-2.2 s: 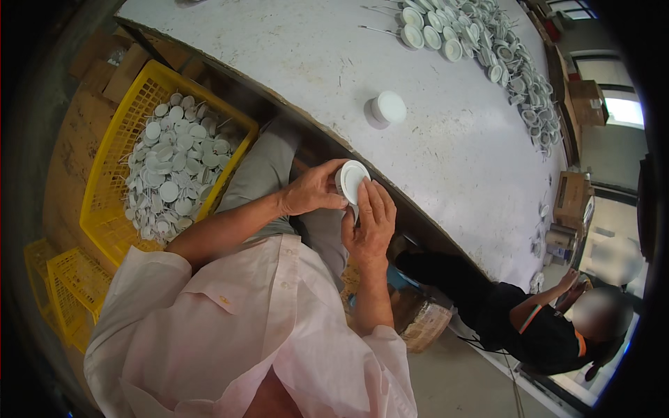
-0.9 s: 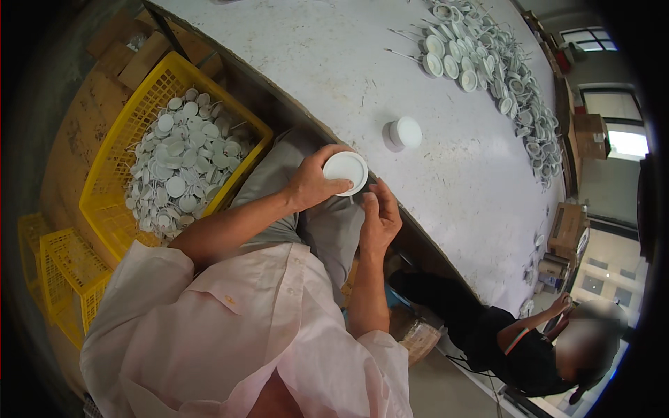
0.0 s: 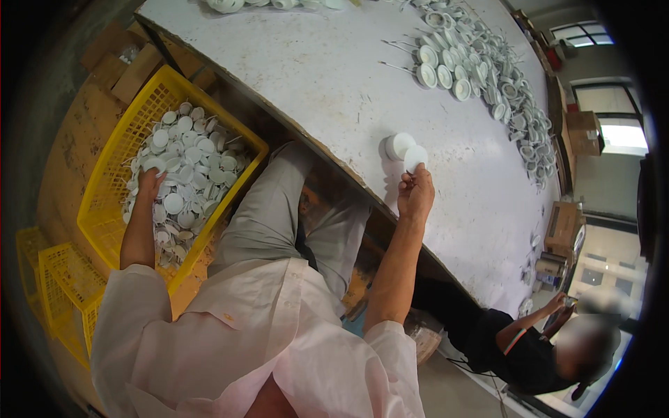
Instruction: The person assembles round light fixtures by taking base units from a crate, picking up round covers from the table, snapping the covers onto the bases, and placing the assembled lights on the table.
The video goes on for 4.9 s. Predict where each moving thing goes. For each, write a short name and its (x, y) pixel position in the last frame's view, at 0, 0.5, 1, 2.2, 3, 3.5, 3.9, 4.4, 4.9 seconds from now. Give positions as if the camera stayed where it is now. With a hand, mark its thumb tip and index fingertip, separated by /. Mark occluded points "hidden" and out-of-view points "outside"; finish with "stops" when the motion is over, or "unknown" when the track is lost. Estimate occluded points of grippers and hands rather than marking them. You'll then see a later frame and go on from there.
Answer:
round white cover disc: (415, 159) (392, 177) (373, 207) (467, 228) (393, 240) (374, 232) (372, 233) (330, 202) (155, 158)
round white light base with wire: hidden hidden (498, 221) (476, 213) (381, 238) (377, 235) (375, 237) (333, 207) (155, 158)
left hand: (161, 168)/(157, 159) (272, 173)/(276, 168) (364, 201)/(360, 205) (357, 229)/(359, 222) (359, 244)/(371, 202) (355, 240)/(372, 203) (354, 228)/(366, 201) (321, 188)/(321, 172) (160, 161)/(153, 154)
right hand: (424, 166)/(417, 174) (397, 187)/(393, 190) (376, 208)/(369, 209) (461, 231)/(454, 235) (391, 235)/(388, 233) (368, 224)/(376, 227) (364, 221)/(372, 230) (377, 201)/(380, 203) (409, 151)/(411, 161)

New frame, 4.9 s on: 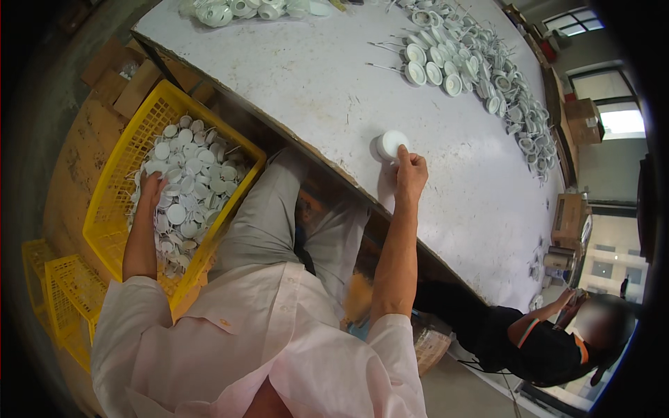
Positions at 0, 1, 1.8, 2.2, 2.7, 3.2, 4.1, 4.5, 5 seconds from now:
round white cover disc: (395, 143) (364, 202) (355, 219) (352, 225) (395, 228) (474, 213) (372, 246) (392, 231) (369, 228)
round white light base with wire: hidden hidden hidden hidden (496, 213) (497, 200) (394, 227) (359, 210) (348, 204)
left hand: (161, 172)/(154, 166) (363, 195)/(362, 191) (345, 220)/(342, 219) (340, 227)/(337, 224) (337, 224)/(336, 221) (338, 235)/(336, 234) (381, 229)/(390, 207) (351, 226)/(362, 186) (342, 222)/(356, 183)
right hand: (401, 148)/(404, 158) (373, 200)/(368, 201) (359, 224)/(356, 226) (353, 230)/(355, 230) (394, 233)/(396, 232) (483, 201)/(479, 203) (375, 249)/(373, 243) (392, 240)/(396, 238) (374, 240)/(372, 234)

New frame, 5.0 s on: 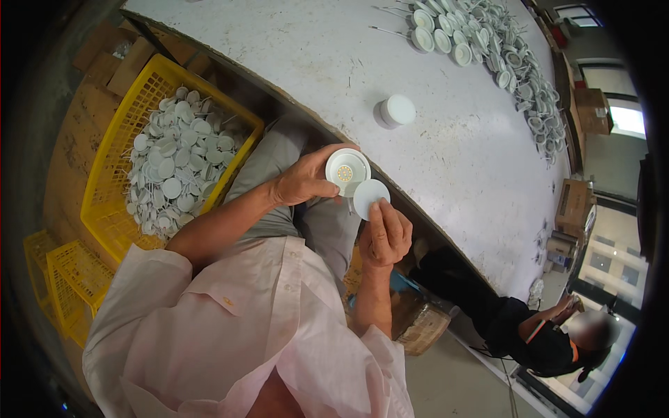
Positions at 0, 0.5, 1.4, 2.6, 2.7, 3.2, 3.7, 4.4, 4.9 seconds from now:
round white cover disc: (371, 199) (387, 198) (330, 179) (174, 138) (155, 156) hidden hidden hidden hidden
round white light base with wire: (347, 171) (338, 175) (332, 180) (176, 137) (156, 155) hidden hidden hidden hidden
round white light base with wire: hidden hidden hidden (518, 188) (513, 183) (485, 180) (463, 172) (313, 159) (307, 173)
left hand: (342, 191)/(357, 150) (338, 190)/(349, 155) (334, 188)/(339, 161) (169, 132)/(168, 129) (152, 148)/(152, 146) (127, 183)/(126, 181) (220, 166)/(222, 157) (325, 189)/(318, 142) (315, 201)/(306, 157)
right hand: (376, 212)/(375, 205) (382, 204)/(383, 202) (335, 209)/(337, 188) (492, 193)/(499, 196) (496, 194)/(501, 199) (463, 207)/(464, 208) (453, 183)/(455, 188) (393, 156)/(393, 157) (418, 120)/(415, 130)

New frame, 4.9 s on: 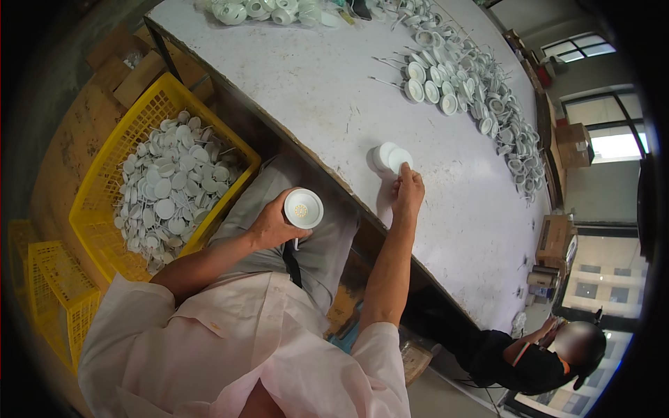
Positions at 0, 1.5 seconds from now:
round white cover disc: (399, 160) (364, 196)
right hand: (404, 165)/(401, 174) (367, 205)/(365, 203)

